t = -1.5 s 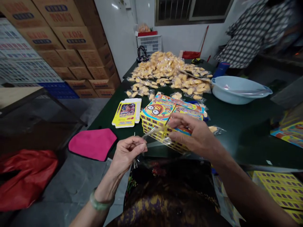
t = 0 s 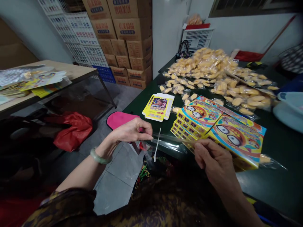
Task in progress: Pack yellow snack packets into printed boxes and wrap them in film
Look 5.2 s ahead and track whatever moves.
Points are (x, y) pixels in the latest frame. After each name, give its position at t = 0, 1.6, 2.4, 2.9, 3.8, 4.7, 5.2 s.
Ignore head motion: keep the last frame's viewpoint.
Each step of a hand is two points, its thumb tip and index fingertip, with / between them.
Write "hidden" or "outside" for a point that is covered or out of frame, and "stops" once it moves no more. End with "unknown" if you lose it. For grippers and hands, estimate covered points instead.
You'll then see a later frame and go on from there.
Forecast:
clear plastic film bag: (168, 148) (167, 148) (165, 158) (160, 154) (162, 153) (162, 157) (158, 142)
left hand: (156, 140)/(150, 140) (154, 140)/(162, 141) (166, 146)/(168, 148) (159, 138)/(159, 141) (160, 141)/(161, 143) (165, 143)/(161, 145) (148, 122)/(143, 124)
right hand: (195, 145)/(194, 152) (203, 163)/(200, 154) (171, 144)/(167, 149) (168, 154)/(169, 157) (167, 141)/(168, 147) (165, 142)/(167, 148) unknown

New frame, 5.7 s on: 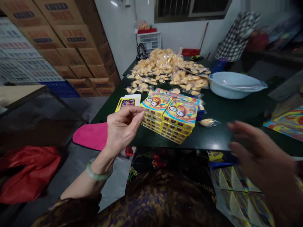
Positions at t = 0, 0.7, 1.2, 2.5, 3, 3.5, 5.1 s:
clear plastic film bag: (154, 136) (165, 109) (165, 107) (166, 106) (166, 106) (166, 106) (169, 112)
left hand: (148, 113)/(145, 113) (149, 80)/(141, 87) (158, 82)/(153, 88) (160, 86)/(155, 90) (162, 86)/(156, 89) (160, 86)/(155, 89) (160, 88)/(152, 91)
right hand: (219, 140)/(224, 117) (201, 103)/(194, 114) (197, 95)/(199, 104) (197, 95)/(202, 97) (196, 98)/(203, 97) (193, 97)/(201, 97) unknown

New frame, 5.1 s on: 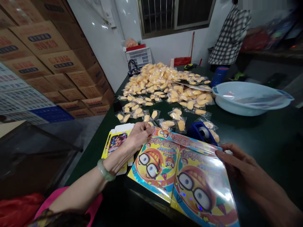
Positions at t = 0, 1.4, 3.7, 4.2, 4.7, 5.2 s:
yellow cartoon-printed display pack of snack boxes: (179, 172) (173, 166) (181, 211) outside outside outside
clear plastic film bag: (180, 175) (171, 174) (164, 209) (206, 214) outside outside
left hand: (159, 129)/(149, 133) (155, 126)/(150, 131) outside outside/(150, 197) outside/(146, 202) (158, 200)/(145, 182)

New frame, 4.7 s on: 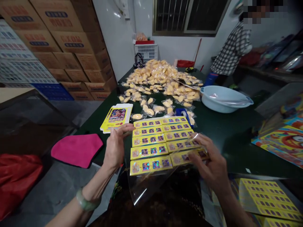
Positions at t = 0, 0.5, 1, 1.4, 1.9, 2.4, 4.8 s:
yellow cartoon-printed display pack of snack boxes: (166, 145) (164, 144) (164, 145) (165, 143) (165, 143) (165, 143) (155, 137)
clear plastic film bag: (165, 158) (163, 157) (159, 138) (161, 133) (163, 135) (163, 133) (156, 137)
left hand: (115, 125)/(134, 130) (141, 130)/(135, 125) (132, 98)/(128, 98) (141, 87)/(139, 92) (147, 115)/(142, 116) (149, 112)/(145, 116) (132, 123)/(129, 116)
right hand: (190, 152)/(194, 137) (177, 128)/(179, 118) (176, 123)/(174, 116) (176, 113)/(179, 117) (176, 113)/(178, 117) (178, 113)/(181, 116) (182, 138)/(182, 143)

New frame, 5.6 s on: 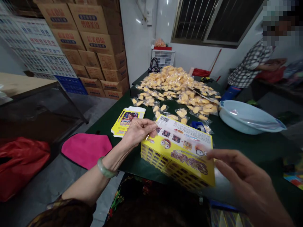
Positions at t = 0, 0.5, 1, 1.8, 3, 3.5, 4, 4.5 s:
left hand: (159, 126)/(158, 132) (161, 127)/(157, 134) (158, 126)/(155, 132) (158, 111)/(158, 123) (160, 124)/(160, 128) (168, 124)/(160, 128) (161, 128)/(162, 133) (162, 126)/(162, 132)
right hand: (217, 161)/(213, 156) (160, 124)/(161, 123) (162, 122)/(163, 127) (162, 119)/(162, 126) (157, 126)/(159, 124) (160, 128)/(161, 126) (164, 129)/(164, 131) (167, 125)/(165, 129)

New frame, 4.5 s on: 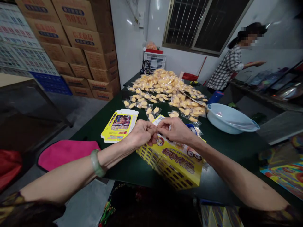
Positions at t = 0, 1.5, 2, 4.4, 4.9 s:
clear plastic film bag: (172, 154) (172, 155) (172, 154) (172, 146) (173, 146)
left hand: (157, 131)/(158, 137) (157, 132)/(158, 138) (157, 130)/(158, 137) (154, 125)/(158, 126) (155, 125)/(157, 126)
right hand: (162, 129)/(160, 133) (163, 131)/(162, 134) (160, 129)/(160, 133) (225, 189)/(217, 189) (204, 158)/(206, 166)

